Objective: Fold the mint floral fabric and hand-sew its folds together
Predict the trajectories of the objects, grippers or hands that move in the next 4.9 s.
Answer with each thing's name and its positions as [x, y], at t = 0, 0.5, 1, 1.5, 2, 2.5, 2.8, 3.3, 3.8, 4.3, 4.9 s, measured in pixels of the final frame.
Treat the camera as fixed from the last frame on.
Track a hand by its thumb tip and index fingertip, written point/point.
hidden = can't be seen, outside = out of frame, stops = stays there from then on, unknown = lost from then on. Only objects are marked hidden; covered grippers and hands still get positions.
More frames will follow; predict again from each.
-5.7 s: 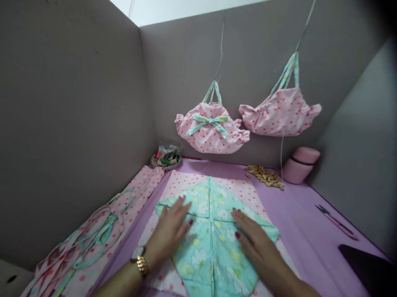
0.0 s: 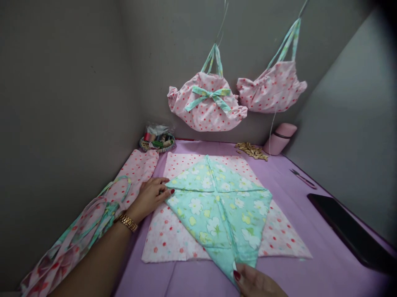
mint floral fabric: [217, 202] [218, 201] [217, 199] [217, 199] [211, 195] [211, 191] [214, 188] [216, 197] [211, 198] stops
left hand: [173, 190]/[169, 196] [173, 191]/[168, 198] [213, 242]/[214, 208] [178, 191]/[185, 183] [167, 186]/[177, 183] [167, 184]/[169, 187] [183, 196]/[187, 178] [209, 160]/[210, 155] [209, 157]/[209, 156] [213, 156]/[207, 151] [211, 157]/[210, 152]

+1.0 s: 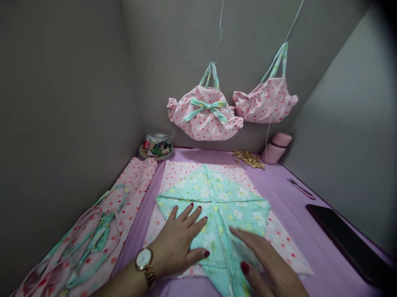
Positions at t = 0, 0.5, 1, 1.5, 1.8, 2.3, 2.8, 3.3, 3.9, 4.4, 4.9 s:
mint floral fabric: [215, 212] [215, 212] [209, 205] [209, 201] [212, 198] [213, 207] [209, 208] stops
left hand: [210, 257]/[211, 220] [175, 202]/[182, 193] [164, 196]/[174, 193] [164, 194]/[167, 197] [180, 207]/[185, 188] [207, 170]/[208, 164] [207, 165]/[207, 165] [211, 165]/[205, 160] [209, 165]/[208, 161] [212, 167]/[208, 162] [229, 175]/[227, 166]
right hand: [239, 265]/[229, 235] [225, 179]/[221, 178] [202, 166]/[202, 166] [205, 165]/[202, 166] [198, 168]/[194, 161] [259, 186]/[254, 181] [260, 200]/[254, 198] [262, 198]/[257, 198] [261, 198]/[257, 198] [267, 191]/[261, 196] [261, 196]/[256, 185]

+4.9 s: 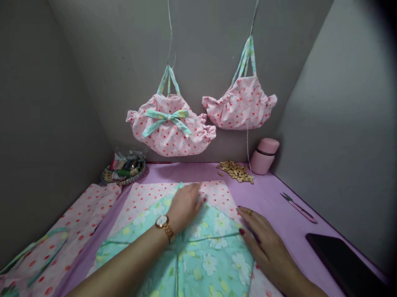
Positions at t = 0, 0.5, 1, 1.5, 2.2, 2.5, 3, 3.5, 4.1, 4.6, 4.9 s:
mint floral fabric: [182, 246] [182, 246] [182, 246] [182, 246] [182, 246] [186, 250] [176, 282] outside outside [190, 284] [188, 295]
left hand: [203, 200]/[202, 186] [203, 190]/[204, 182] [174, 214]/[176, 196] outside/[175, 246] [104, 244]/[110, 225] [123, 237]/[112, 242] [95, 276]/outside outside [148, 242]/[139, 254] [135, 211]/[133, 217] [120, 288]/[128, 273]
right hand: [243, 230]/[237, 211] [229, 252]/[222, 224] [230, 250]/[222, 223] outside/[197, 260] [277, 285]/[264, 271] unknown

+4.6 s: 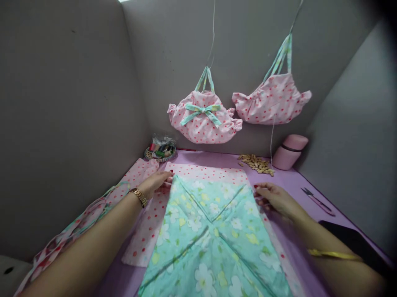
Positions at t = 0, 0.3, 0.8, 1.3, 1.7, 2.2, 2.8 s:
left hand: [177, 176]/[174, 181] [172, 214]/[171, 214] [217, 285]/[207, 235] [225, 239]/[213, 209] [197, 202]/[190, 185] [181, 191]/[180, 180] [176, 191]/[179, 188]
right hand: [253, 191]/[257, 192] [265, 240]/[265, 231] [234, 282]/[235, 241] [220, 219]/[219, 200] [207, 212]/[206, 191] [217, 201]/[219, 185] [195, 207]/[192, 190]

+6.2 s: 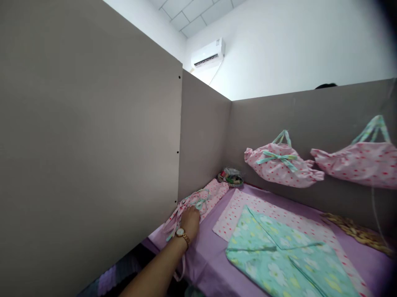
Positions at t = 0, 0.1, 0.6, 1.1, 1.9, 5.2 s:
long pink polka-dot fabric strip: [174, 223] [175, 222] [234, 251] outside [269, 287] outside
left hand: [202, 217]/[199, 215] [202, 213]/[200, 212] [255, 292]/[254, 296] outside [229, 263]/[231, 285] [108, 240]/[126, 228]

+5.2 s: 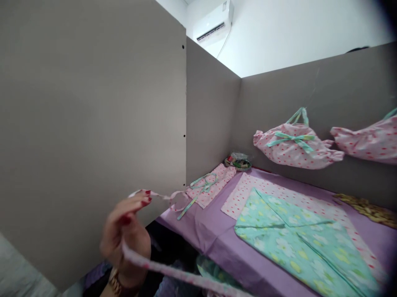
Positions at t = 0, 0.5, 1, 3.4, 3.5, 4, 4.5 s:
long pink polka-dot fabric strip: [155, 266] [187, 269] outside [228, 195] [236, 199] [296, 231] [268, 245]
left hand: [125, 214]/[141, 205] [183, 232]/[198, 220] outside [212, 147]/[209, 144] [233, 176]/[233, 163] [224, 169]/[221, 174] [209, 187]/[209, 182]

